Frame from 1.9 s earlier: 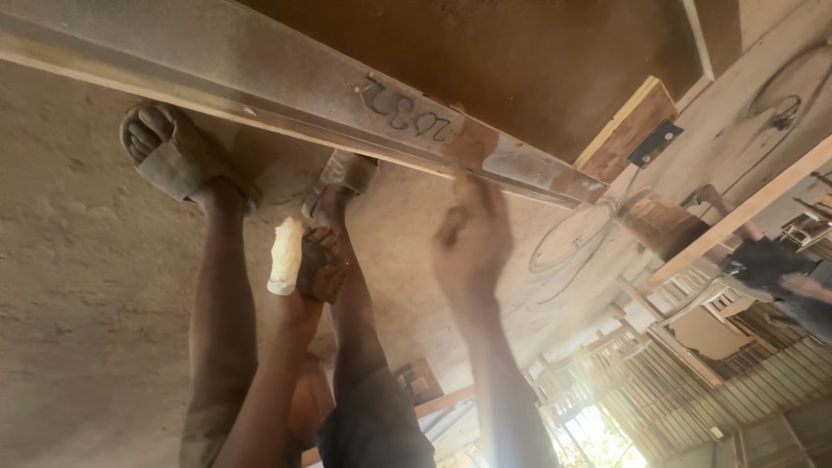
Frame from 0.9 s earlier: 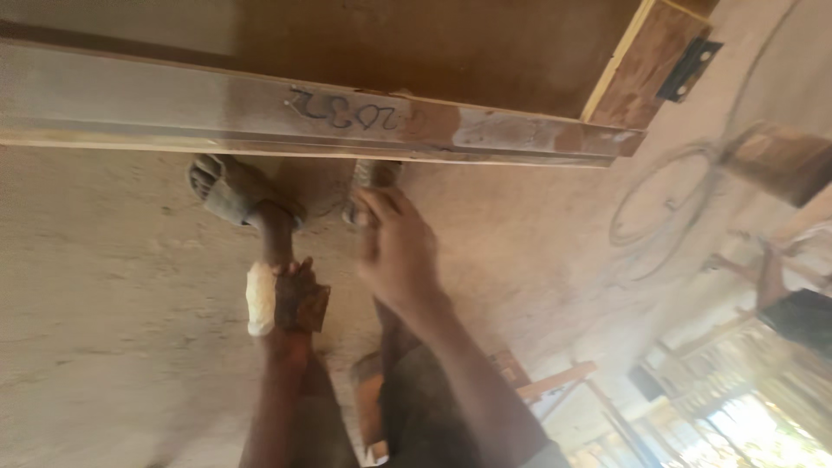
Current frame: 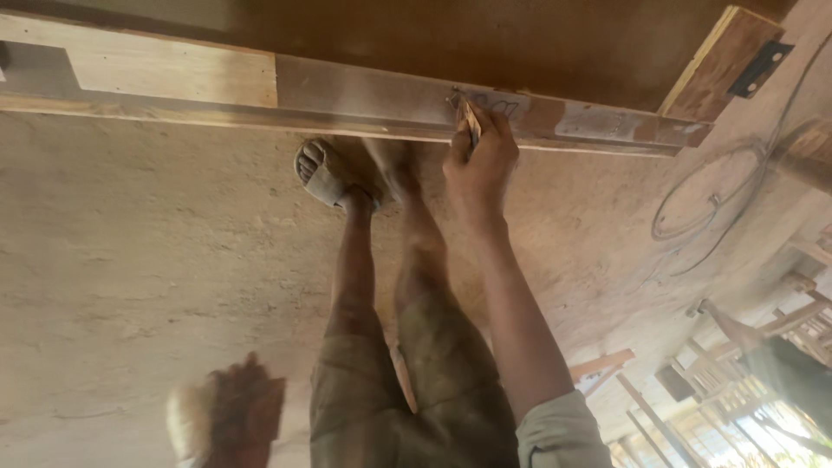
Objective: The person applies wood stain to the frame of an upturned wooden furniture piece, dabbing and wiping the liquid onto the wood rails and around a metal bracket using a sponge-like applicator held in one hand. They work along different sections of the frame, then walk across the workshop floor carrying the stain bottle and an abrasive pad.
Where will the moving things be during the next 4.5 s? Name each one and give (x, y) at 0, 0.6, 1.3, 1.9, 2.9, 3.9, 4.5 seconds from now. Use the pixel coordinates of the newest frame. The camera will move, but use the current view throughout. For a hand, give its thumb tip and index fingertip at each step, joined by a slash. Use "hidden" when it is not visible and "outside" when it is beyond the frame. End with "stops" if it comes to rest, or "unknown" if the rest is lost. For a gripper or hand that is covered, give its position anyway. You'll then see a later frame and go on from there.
dark square plate with brown filler: (252, 411) (103, 463) outside outside outside outside outside
small thin flat applicator: (471, 121) (427, 136) (429, 142) (384, 161) (256, 133) (199, 133) (258, 137)
left hand: (275, 399)/(256, 384) (133, 453)/(111, 433) outside outside outside/(0, 233) outside outside
right hand: (466, 129)/(466, 102) (422, 136)/(426, 110) (432, 150)/(431, 128) (377, 172)/(380, 145) (237, 135)/(258, 116) (187, 148)/(211, 122) (246, 149)/(262, 127)

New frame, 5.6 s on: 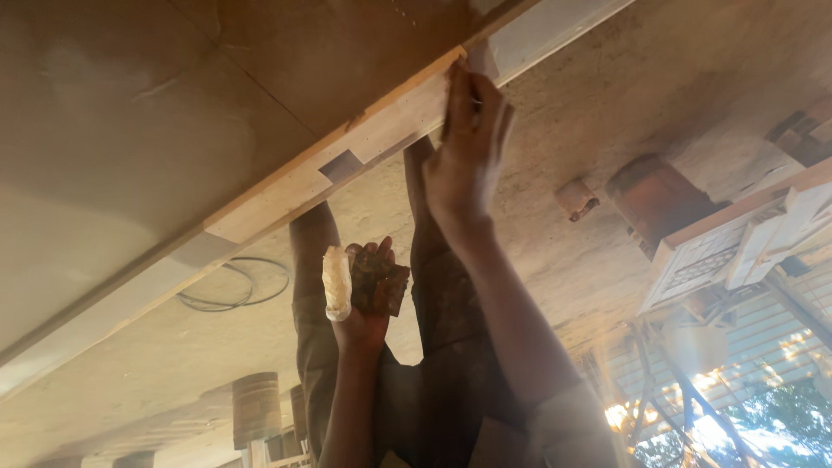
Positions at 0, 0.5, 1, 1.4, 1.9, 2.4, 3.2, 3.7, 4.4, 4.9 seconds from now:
dark square plate with brown filler: (380, 287) (378, 287) (364, 288) (324, 304) (325, 309) (338, 307) (343, 306) (309, 336) (273, 332) (286, 317)
small thin flat applicator: (451, 91) (463, 122) (441, 142) (415, 136) (411, 106) (445, 86) (378, 155) (334, 180) (357, 182) (348, 160)
left hand: (337, 266)/(355, 252) (335, 267)/(354, 252) (321, 269)/(341, 257) (280, 281)/(302, 266) (278, 288)/(300, 276) (293, 287)/(314, 276) (294, 289)/(313, 276) (255, 316)/(275, 300) (225, 312)/(261, 301) (244, 294)/(270, 282)
right hand: (446, 112)/(456, 68) (473, 136)/(462, 103) (455, 154)/(436, 126) (423, 150)/(412, 119) (408, 122)/(402, 90) (445, 107)/(437, 76) (391, 171)/(376, 141) (337, 189)/(336, 160) (363, 189)/(350, 164) (355, 177)/(339, 146)

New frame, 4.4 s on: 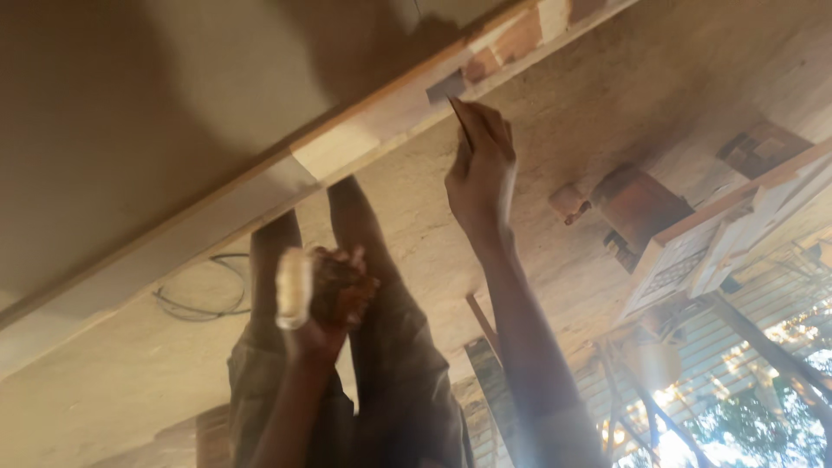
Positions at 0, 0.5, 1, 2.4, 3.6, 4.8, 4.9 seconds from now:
small thin flat applicator: (460, 120) (457, 94) (463, 83) (383, 159) (379, 160) (387, 151) (384, 136)
left hand: (293, 270)/(331, 260) (303, 258)/(329, 247) (302, 261)/(330, 248) (308, 266)/(332, 255) (294, 263)/(318, 252) stops
right hand: (465, 127)/(456, 99) (457, 115)/(455, 76) (462, 106)/(457, 69) (388, 166)/(384, 136) (381, 178)/(370, 144) (387, 173)/(380, 135) (381, 159)/(379, 119)

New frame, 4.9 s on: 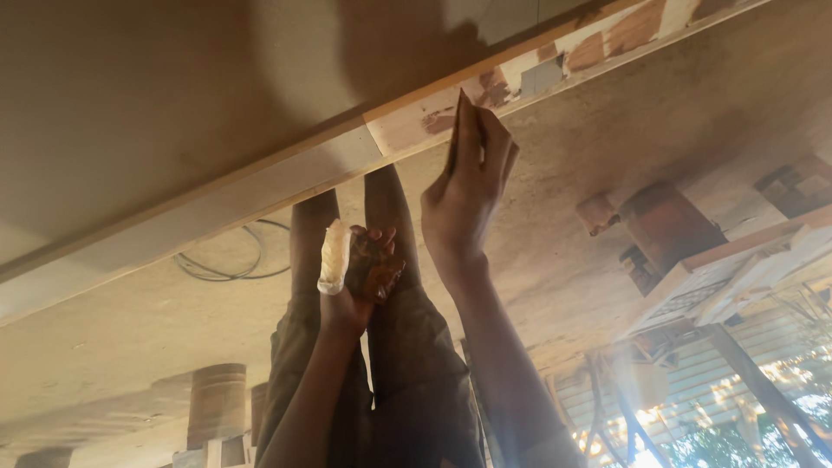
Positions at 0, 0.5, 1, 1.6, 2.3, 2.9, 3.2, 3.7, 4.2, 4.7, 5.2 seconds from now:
dark square plate with brown filler: (374, 270) (372, 269) (360, 286) (275, 299) (265, 324) (234, 322) (229, 320) (234, 320) (227, 319) (228, 321) (243, 322)
small thin flat applicator: (459, 120) (428, 123) (476, 132) (338, 200) (424, 160) (288, 193) (322, 194) (409, 138) (347, 181) (360, 172) (410, 181)
left hand: (333, 242)/(359, 235) (330, 243)/(354, 235) (296, 265)/(329, 244) (206, 272)/(240, 248) (213, 284)/(250, 275) (180, 284)/(222, 275) (180, 285)/(214, 275) (180, 280)/(219, 272) (171, 282)/(214, 270) (166, 285)/(212, 268) (189, 283)/(226, 275)
right hand: (449, 144)/(458, 100) (431, 142)/(434, 95) (474, 141)/(483, 103) (350, 216)/(338, 189) (414, 180)/(421, 155) (314, 202)/(310, 161) (342, 201)/(331, 184) (412, 138)/(415, 122) (358, 178)/(359, 159) (366, 175)/(359, 152) (416, 191)/(412, 168)

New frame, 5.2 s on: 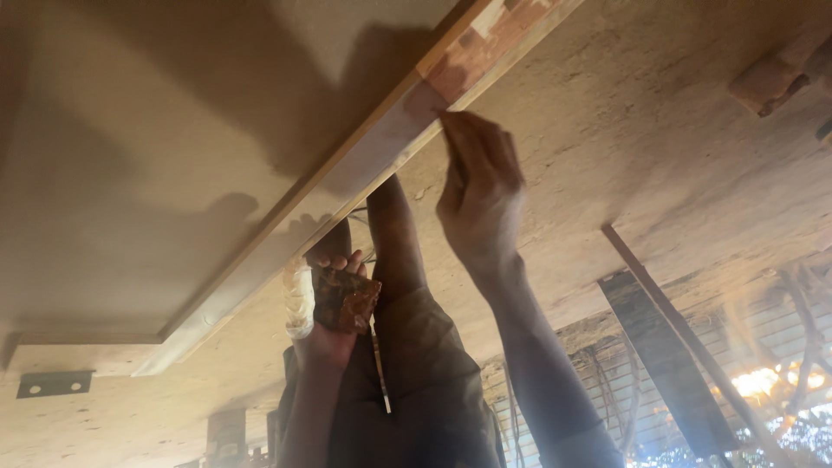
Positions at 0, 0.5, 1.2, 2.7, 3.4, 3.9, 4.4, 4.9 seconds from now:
dark square plate with brown filler: (346, 300) (363, 294) (377, 290) (378, 282) (379, 288) (382, 286) (380, 286) (338, 234)
small thin flat applicator: (449, 131) (443, 128) (462, 90) (389, 140) (426, 135) (471, 19) outside (413, 202)
left hand: (296, 277)/(323, 264) (312, 268)/(338, 259) (325, 268)/(351, 257) (328, 260)/(350, 252) (332, 269)/(354, 255) (337, 269)/(358, 254) (330, 267)/(354, 254) (275, 222)/(294, 201)
right hand: (457, 140)/(446, 117) (444, 121)/(440, 99) (461, 102)/(464, 73) (400, 140)/(393, 120) (433, 135)/(419, 116) (480, 9)/outside (495, 3)/outside (418, 213)/(401, 191)

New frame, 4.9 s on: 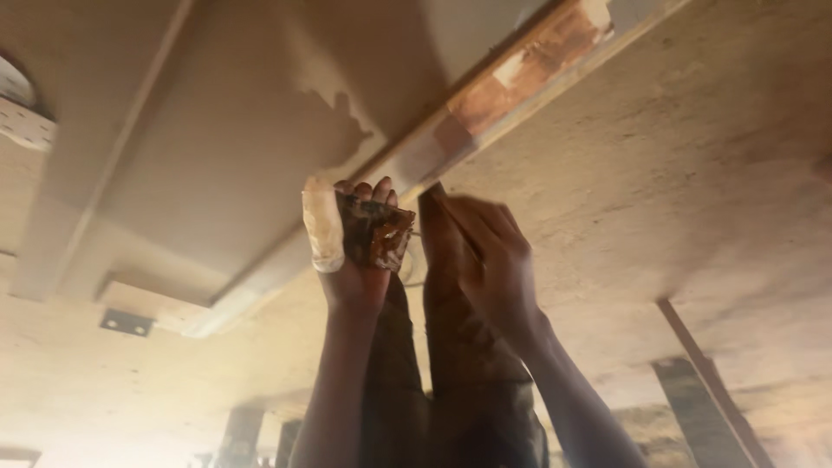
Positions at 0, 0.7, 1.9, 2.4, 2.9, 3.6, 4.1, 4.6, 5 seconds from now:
dark square plate with brown filler: (377, 234) (365, 199) (339, 238) (325, 265) (274, 309) (419, 339) (395, 353) (329, 360) (329, 364)
small thin flat applicator: (451, 214) (465, 238) (427, 171) (459, 180) (449, 197) (467, 234) (393, 177) (393, 182) (407, 171)
left hand: (324, 211)/(344, 197) (309, 165)/(336, 150) (267, 205)/(310, 191) (255, 236)/(297, 220) (217, 282)/(245, 272) (371, 317)/(390, 301) (363, 338)/(373, 328) (300, 338)/(317, 331) (303, 338)/(318, 334)
right hand: (455, 227)/(442, 202) (482, 243)/(456, 226) (439, 180)/(434, 150) (472, 202)/(456, 169) (459, 213)/(446, 187) (467, 238)/(457, 214) (380, 199)/(394, 168) (399, 191)/(385, 166) (410, 175)/(395, 158)

